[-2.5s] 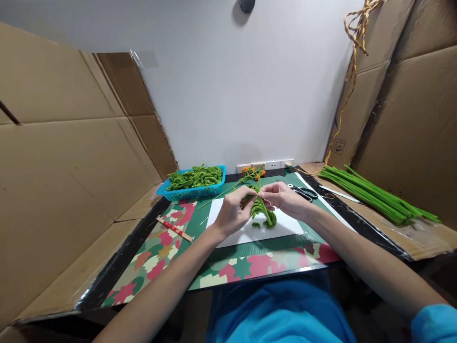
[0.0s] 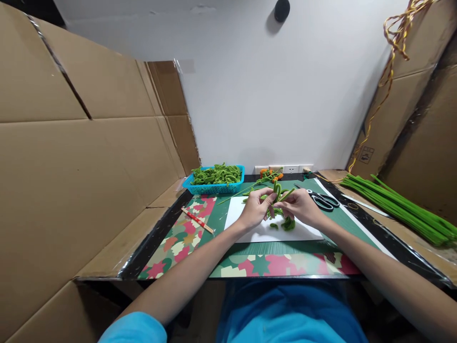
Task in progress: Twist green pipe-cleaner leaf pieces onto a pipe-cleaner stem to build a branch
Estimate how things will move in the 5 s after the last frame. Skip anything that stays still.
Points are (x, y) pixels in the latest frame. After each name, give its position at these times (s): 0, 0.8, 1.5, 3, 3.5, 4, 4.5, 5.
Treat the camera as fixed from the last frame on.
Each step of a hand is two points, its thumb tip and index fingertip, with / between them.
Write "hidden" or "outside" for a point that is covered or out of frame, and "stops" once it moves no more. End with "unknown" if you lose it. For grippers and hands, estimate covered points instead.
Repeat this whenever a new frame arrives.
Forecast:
right hand: (273, 203)/(282, 213) (282, 192)/(282, 189) (286, 195)/(286, 196) (277, 196)/(275, 196) (278, 196)/(277, 191) (277, 197)/(276, 197) stops

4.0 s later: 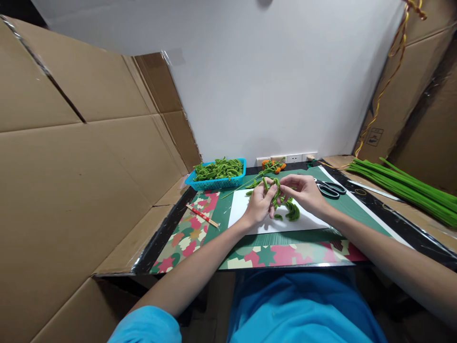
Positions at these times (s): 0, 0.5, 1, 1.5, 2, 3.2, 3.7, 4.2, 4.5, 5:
green pipe-cleaner leaf sprig: (275, 188) (274, 184) (275, 184) (275, 185) (277, 187) (277, 192) (280, 196) (281, 189) stops
left hand: (279, 185)/(275, 189) (280, 184)/(275, 187) (283, 187)/(277, 192) (283, 188)/(277, 192) (285, 190)/(278, 194) (289, 195)/(283, 198) (296, 200)/(283, 205) (288, 189)/(281, 198) (287, 188)/(280, 195) (285, 187)/(276, 192)
right hand: (278, 188)/(277, 188) (277, 186)/(278, 186) (279, 189)/(277, 186) (280, 189)/(277, 186) (281, 190)/(281, 189) (283, 190)/(273, 180) (289, 192)/(273, 192) (284, 190)/(276, 189) (285, 189)/(283, 193) (284, 191)/(284, 198)

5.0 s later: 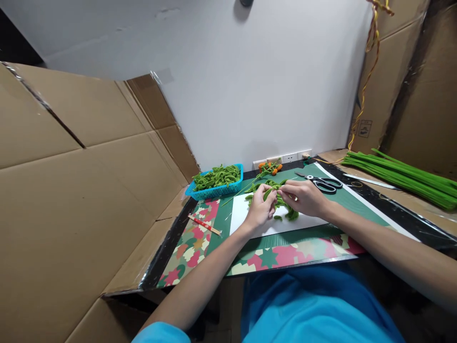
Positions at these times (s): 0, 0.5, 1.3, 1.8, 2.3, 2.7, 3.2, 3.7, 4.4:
right hand: (281, 193)/(282, 199) (282, 187)/(276, 191) (282, 191)/(281, 199) (280, 193)/(281, 196) (276, 189)/(280, 193) (279, 190)/(277, 187) (279, 193)/(275, 186) (280, 195)/(274, 193) (280, 197)/(280, 198)

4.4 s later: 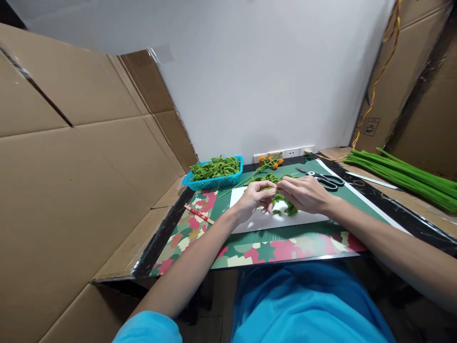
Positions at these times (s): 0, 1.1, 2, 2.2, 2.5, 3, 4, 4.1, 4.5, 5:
left hand: (281, 190)/(277, 192) (276, 187)/(277, 187) (279, 186)/(278, 186) (283, 187)/(281, 187) (283, 190)/(277, 194) (285, 187)/(281, 194) (292, 191)/(287, 204) (291, 190)/(287, 202) (286, 187)/(282, 201) (286, 182)/(287, 193)
right hand: (281, 191)/(280, 192) (273, 180)/(285, 191) (277, 182)/(289, 189) (280, 185)/(285, 191) (279, 183)/(284, 191) (282, 175)/(291, 184) (274, 184)/(281, 196) (274, 183)/(277, 193) (278, 179)/(276, 186) (278, 181)/(281, 184)

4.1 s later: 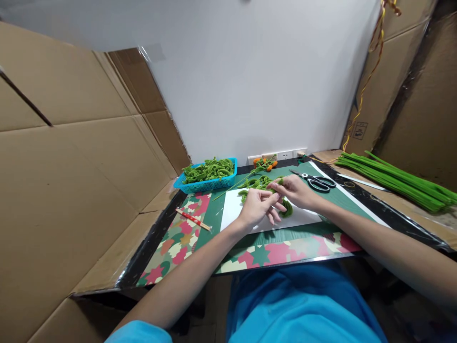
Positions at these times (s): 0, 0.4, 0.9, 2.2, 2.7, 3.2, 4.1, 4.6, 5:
green pipe-cleaner leaf sprig: (276, 189) (276, 190) (273, 182) (275, 190) (275, 188) (272, 188) (267, 182) (267, 181) (267, 184)
left hand: (286, 193)/(282, 205) (281, 190)/(277, 205) (281, 185)/(281, 196) (281, 189)/(278, 204) (277, 186)/(277, 200) (276, 185)/(274, 200) (268, 179)/(269, 183) (271, 181)/(270, 185) (274, 185)/(273, 185)
right hand: (269, 187)/(272, 196) (273, 182)/(271, 189) (272, 185)/(275, 188) (273, 185)/(273, 190) (274, 180)/(267, 178) (276, 184)/(268, 184) (274, 185)/(266, 179) (276, 186)/(267, 185) (277, 186)/(267, 185)

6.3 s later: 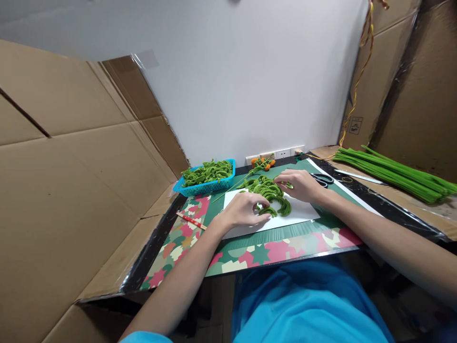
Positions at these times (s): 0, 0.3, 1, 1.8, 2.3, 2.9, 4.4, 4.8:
black-handled scissors: (321, 179) (321, 179) (321, 179) (304, 173) (304, 173) (308, 155) (304, 174) (304, 174)
left hand: (269, 216)/(271, 211) (269, 216)/(275, 212) (266, 215)/(273, 211) (247, 184)/(251, 184) (231, 175)/(233, 174) (231, 177)/(232, 175) (221, 180)/(223, 178) (213, 180)/(215, 179)
right hand: (279, 183)/(274, 185) (280, 184)/(274, 186) (290, 170)/(284, 170) (302, 175)/(304, 171) (302, 173)/(305, 172) (304, 155)/(306, 151) (300, 172)/(300, 174) (300, 174)/(299, 176)

